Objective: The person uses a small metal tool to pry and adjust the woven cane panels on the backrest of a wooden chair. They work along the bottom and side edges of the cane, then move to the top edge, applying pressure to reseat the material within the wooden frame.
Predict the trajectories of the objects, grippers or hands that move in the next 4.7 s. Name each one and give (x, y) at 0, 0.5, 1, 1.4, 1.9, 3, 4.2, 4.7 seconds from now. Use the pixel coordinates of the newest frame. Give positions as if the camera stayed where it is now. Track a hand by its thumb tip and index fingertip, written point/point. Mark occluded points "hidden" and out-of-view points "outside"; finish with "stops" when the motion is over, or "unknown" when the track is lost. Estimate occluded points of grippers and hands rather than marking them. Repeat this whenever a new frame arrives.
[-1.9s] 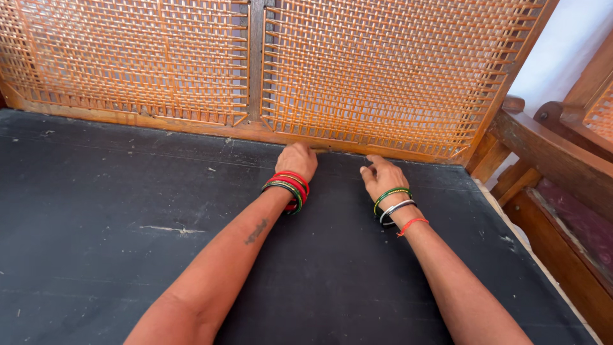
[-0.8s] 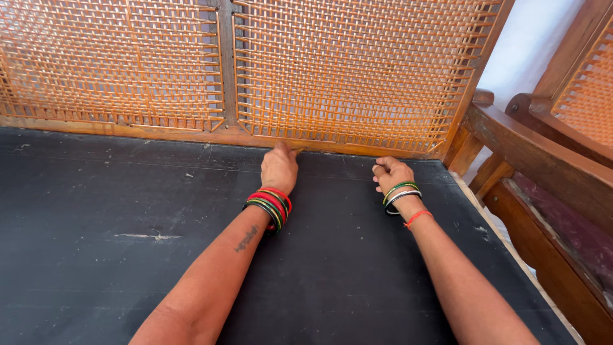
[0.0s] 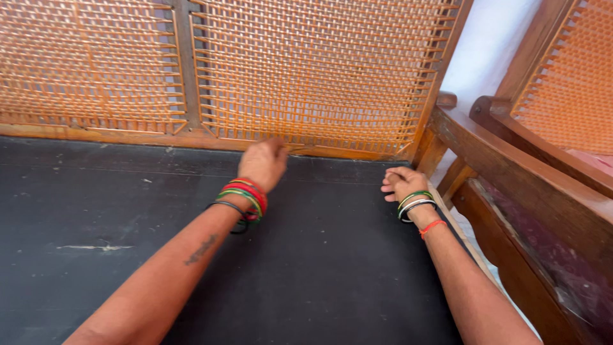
small metal tool with brass-colored handle: (293, 149) (369, 155) (398, 154) (403, 155) (405, 154) (402, 156) (397, 153) (402, 151)
left hand: (285, 149)/(280, 148) (369, 159)/(366, 150) (386, 170)/(396, 159) (392, 172)/(397, 163) (412, 153)/(397, 154) (409, 173)/(401, 168) (397, 156)/(392, 152) (392, 166)/(393, 162)
right hand: (389, 174)/(385, 172) (405, 173)/(400, 173) (418, 167)/(413, 167) (421, 167)/(415, 166) (420, 167)/(414, 167) (418, 168)/(412, 167) (415, 181)/(424, 169) (415, 179)/(424, 168)

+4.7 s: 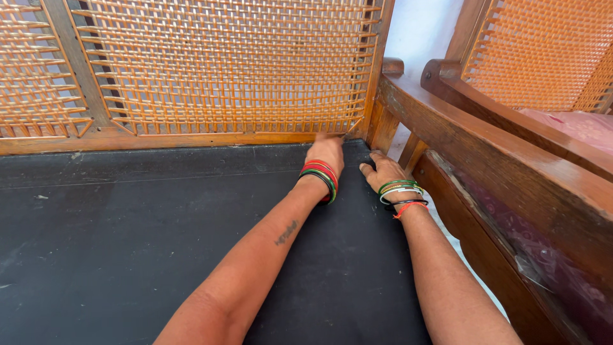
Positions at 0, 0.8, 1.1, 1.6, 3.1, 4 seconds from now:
small metal tool with brass-colored handle: (346, 134) (338, 138) (343, 145) (379, 139) (376, 134) (373, 133)
left hand: (336, 152)/(338, 147) (327, 141)/(324, 140) (337, 153)/(342, 155) (331, 194)/(320, 172) stops
right hand: (363, 164)/(374, 151) (362, 143)/(361, 150) (343, 148)/(340, 151) (381, 145)/(386, 141) stops

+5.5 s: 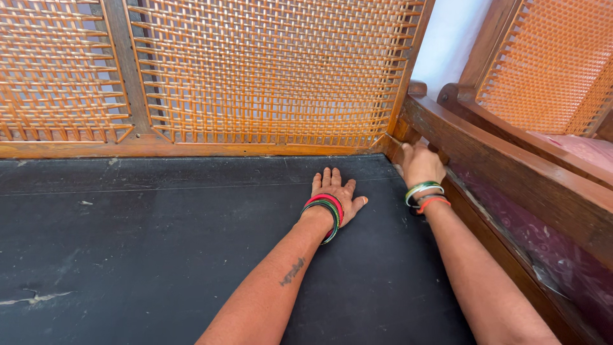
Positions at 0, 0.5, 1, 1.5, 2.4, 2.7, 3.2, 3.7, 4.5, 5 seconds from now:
small metal tool with brass-colored handle: (397, 144) (398, 144) (392, 156) (406, 132) (402, 127) stops
right hand: (405, 145)/(412, 154) (402, 150)/(411, 148) (400, 157)/(406, 165) (410, 140)/(414, 129) (402, 129)/(414, 128) (409, 125)/(411, 141) (402, 130)/(413, 130) (410, 124)/(407, 142) (402, 134)/(409, 133) (401, 126)/(413, 127)

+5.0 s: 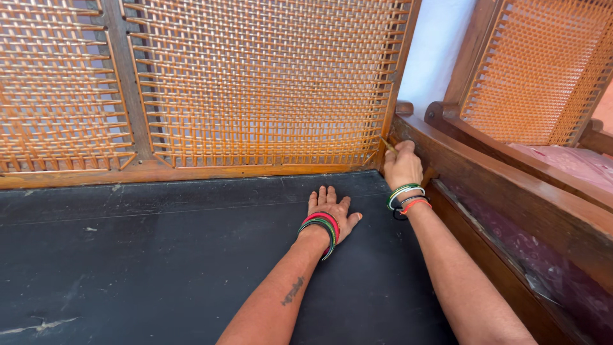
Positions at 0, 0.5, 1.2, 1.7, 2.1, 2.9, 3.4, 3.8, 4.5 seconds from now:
small metal tool with brass-colored handle: (389, 146) (388, 145) (391, 137) (388, 135) (390, 136) (387, 135) (389, 137) (389, 141) (397, 128)
right hand: (388, 145)/(400, 144) (395, 142)/(392, 152) (395, 143)/(402, 147) (390, 143)/(397, 143) (392, 140)/(400, 140) (394, 135)/(400, 147) (392, 140)/(405, 147) (395, 142)/(401, 153) (398, 135)/(408, 141)

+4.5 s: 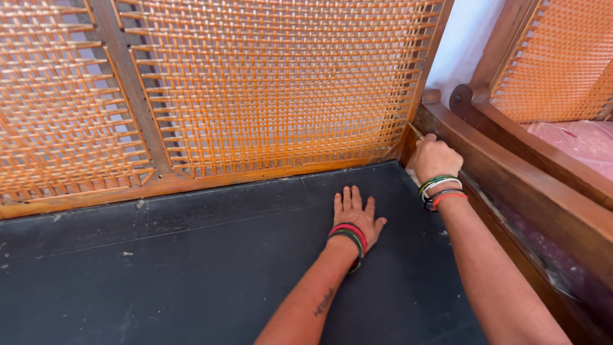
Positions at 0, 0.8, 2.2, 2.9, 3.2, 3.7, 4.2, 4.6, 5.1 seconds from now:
small metal tool with brass-colored handle: (418, 133) (447, 121) (430, 102) (435, 96) (433, 103) (433, 83) (450, 82) (441, 84) (436, 86)
left hand: (383, 219)/(370, 195) (391, 175)/(385, 132) (386, 122)/(395, 91) (378, 125)/(394, 96) (383, 127)/(394, 98) (384, 125)/(393, 98) (383, 125)/(390, 104) (383, 125)/(388, 110) (388, 126)/(388, 113)
right hand: (418, 141)/(428, 147) (449, 129)/(453, 134) (432, 114)/(435, 112) (441, 106)/(441, 104) (443, 98)/(435, 100) (440, 90)/(438, 98) (452, 80)/(462, 80) (450, 83)/(443, 104) (447, 84)/(445, 97)

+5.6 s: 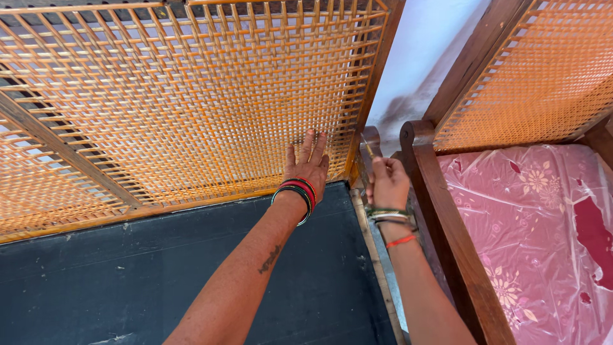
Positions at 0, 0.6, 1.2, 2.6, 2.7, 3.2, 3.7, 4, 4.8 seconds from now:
small metal tool with brass-colored handle: (370, 151) (367, 146) (363, 159) (390, 58) (391, 50) (392, 42) (392, 41) (396, 43) (383, 49)
left hand: (318, 177)/(324, 157) (319, 177)/(325, 158) (347, 168)/(342, 164) (393, 60)/(387, 42) (393, 66)/(388, 49) (393, 59)/(386, 45) (397, 57)/(387, 44) (399, 48)/(385, 40) (397, 45)/(374, 44)
right hand: (375, 159)/(374, 164) (366, 151)/(372, 150) (369, 153)/(361, 160) outside outside outside outside outside outside

